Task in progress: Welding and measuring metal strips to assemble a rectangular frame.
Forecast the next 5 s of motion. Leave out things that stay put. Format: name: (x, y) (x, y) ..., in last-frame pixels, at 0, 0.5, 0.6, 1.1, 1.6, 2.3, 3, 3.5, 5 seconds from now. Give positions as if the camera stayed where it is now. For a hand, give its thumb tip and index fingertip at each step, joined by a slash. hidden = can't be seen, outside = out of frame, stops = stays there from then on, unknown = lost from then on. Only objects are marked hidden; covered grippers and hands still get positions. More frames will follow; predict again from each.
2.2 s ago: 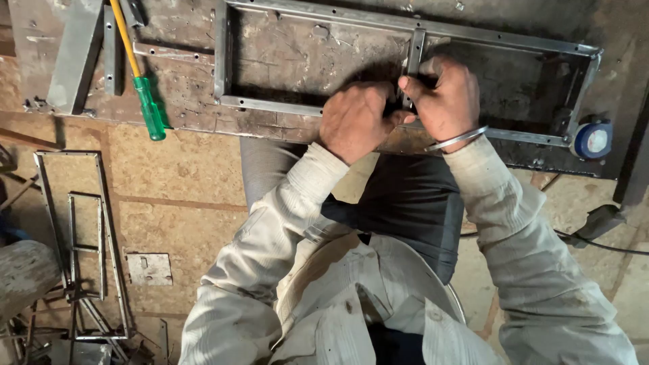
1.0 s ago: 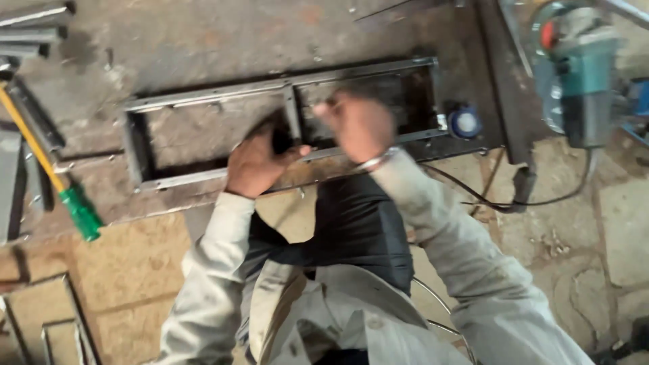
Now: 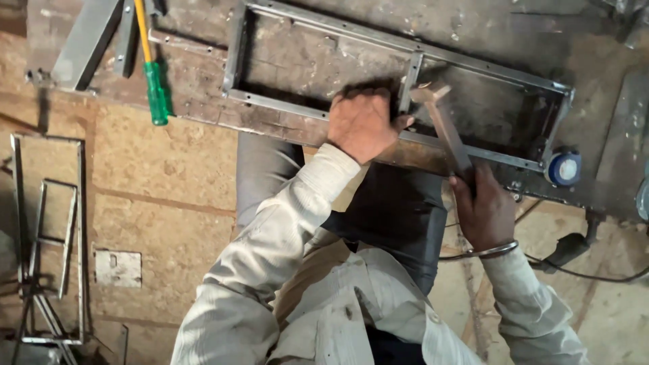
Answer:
hammer with dark metal handle: (453, 147) (451, 144) (458, 142) (450, 145) (470, 180) (450, 185) (465, 152) (452, 123) (467, 162)
short metal crossbar strip: (410, 84) (410, 82) (408, 79) (414, 75) (410, 77) (410, 80) (408, 76) (398, 72) (408, 67)
left hand: (411, 118)/(377, 114) (413, 116)/(377, 109) (411, 111)/(377, 104) (381, 50)/(376, 46) (419, 72)/(387, 70) (419, 74)/(391, 65) (417, 100)/(378, 86) (408, 107)/(376, 105) (415, 73)/(392, 61)
right hand: (454, 177)/(471, 168) (450, 175)/(468, 174) (453, 172)/(468, 177) (446, 169)/(465, 167) (474, 184)/(455, 192) (455, 193)/(446, 205) (458, 177)/(465, 179) (443, 157)/(466, 139) (461, 185)/(450, 180)

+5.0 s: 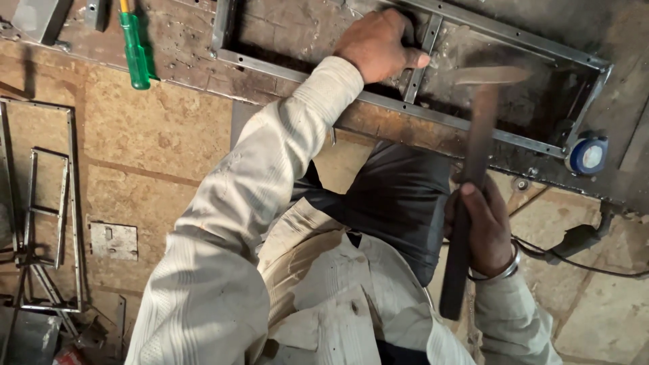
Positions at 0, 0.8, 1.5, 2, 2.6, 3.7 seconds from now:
hammer with dark metal handle: (475, 167) (476, 130) (452, 131) (463, 149) (520, 146) hidden
short metal crossbar strip: (422, 59) (420, 55) (415, 66) (456, 46) (541, 38) (541, 38)
left hand: (427, 62)/(402, 46) (430, 91)/(385, 76) (423, 97)/(384, 86) (419, 95)/(420, 75) (402, 104)/(406, 76) (421, 149)/(431, 115)
right hand: (464, 190)/(453, 183) (455, 163)/(477, 160) (440, 151)/(461, 145) (459, 164)/(453, 169) (504, 168)/(515, 164) unknown

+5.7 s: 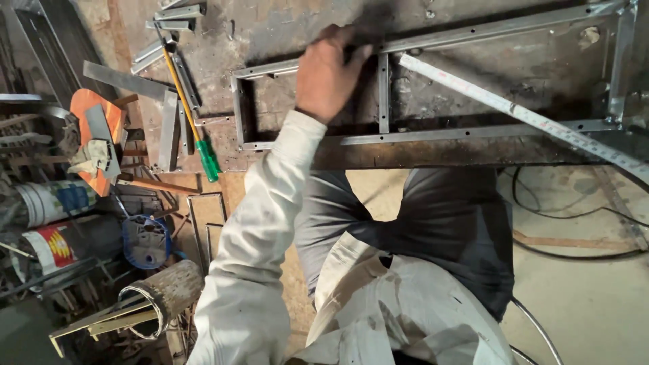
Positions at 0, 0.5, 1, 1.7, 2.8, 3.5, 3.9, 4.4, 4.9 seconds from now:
blue tape measure: hidden (565, 137) outside outside outside outside (495, 218) (275, 268) (274, 253)
left hand: (373, 54)/(364, 36) (438, 92)/(457, 70) (414, 79)/(420, 69) (412, 77)/(405, 69) (410, 79)/(401, 70) (418, 76)/(418, 60) (483, 204)/(472, 147) (284, 272)/(284, 270) (284, 261)/(284, 261)

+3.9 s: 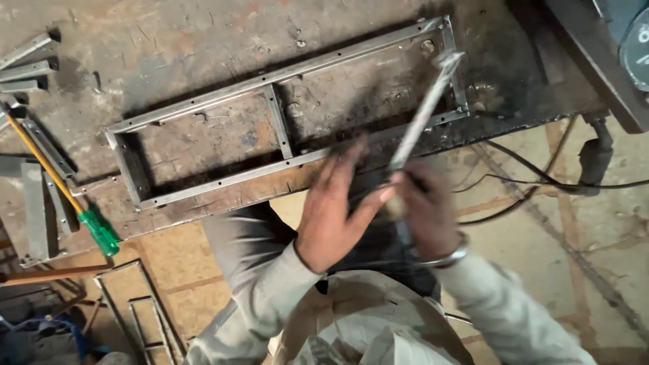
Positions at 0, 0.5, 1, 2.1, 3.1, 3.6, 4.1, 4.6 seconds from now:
blue tape measure: (401, 198) (211, 308) (210, 292) (195, 247) (205, 249) (358, 170) (541, 76) (517, 71)
short metal crossbar strip: (278, 122) (278, 122) (278, 122) (278, 122) (278, 122) (278, 122) (278, 122) (239, 134)
left hand: (386, 189)/(364, 139) (226, 303)/(226, 300) (222, 292)/(223, 292) (205, 241)/(204, 248) (219, 241)/(220, 239) (373, 207)/(347, 158) (267, 150)/(252, 141) (289, 123)/(270, 133)
right hand: (396, 180)/(395, 174) (376, 124)/(370, 135) (381, 103)/(379, 115) (391, 95)/(389, 103) (370, 111)/(369, 115) (392, 179)/(372, 160) (550, 76)/(573, 53) (324, 152)/(328, 132)

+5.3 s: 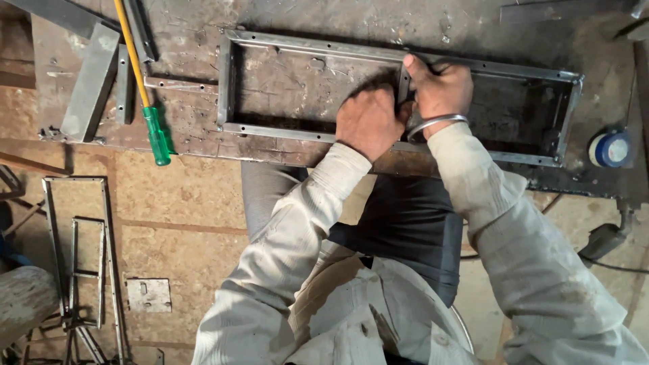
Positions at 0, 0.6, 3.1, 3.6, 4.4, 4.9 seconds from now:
hammer with dark metal handle: outside outside (539, 200) (472, 132) (518, 224) (499, 240)
short metal crossbar strip: (403, 91) hidden (410, 129) stops
left hand: (412, 105)/(384, 109) (436, 112)/(417, 50) unknown
right hand: (407, 55)/(416, 84) (535, 199)/(530, 198) (531, 216)/(526, 212) (464, 162)/(480, 143) (506, 230)/(505, 233) (489, 246)/(486, 248)

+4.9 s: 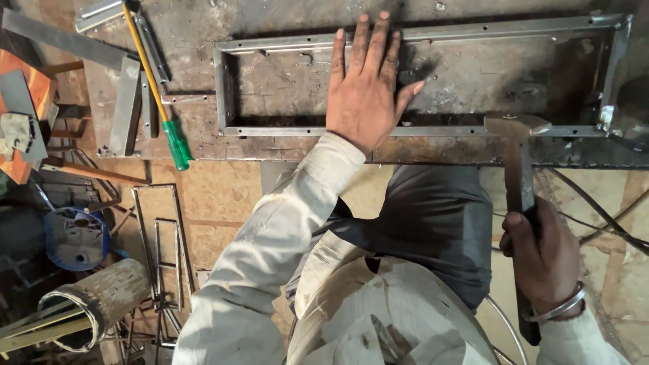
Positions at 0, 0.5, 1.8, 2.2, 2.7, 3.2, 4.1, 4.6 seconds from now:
hammer with dark metal handle: (520, 203) (554, 175) outside outside outside outside outside hidden
left hand: (421, 83)/(393, 29) (370, 111)/(352, 93) (391, 121)/(372, 114) (379, 125)/(367, 117) (382, 126)/(374, 112) (388, 126)/(377, 112) (396, 124)/(377, 112) (418, 124)/(390, 121)
right hand: (514, 211)/(515, 215) (538, 201)/(553, 199) outside outside outside outside (620, 314)/(630, 301) outside/(639, 209)

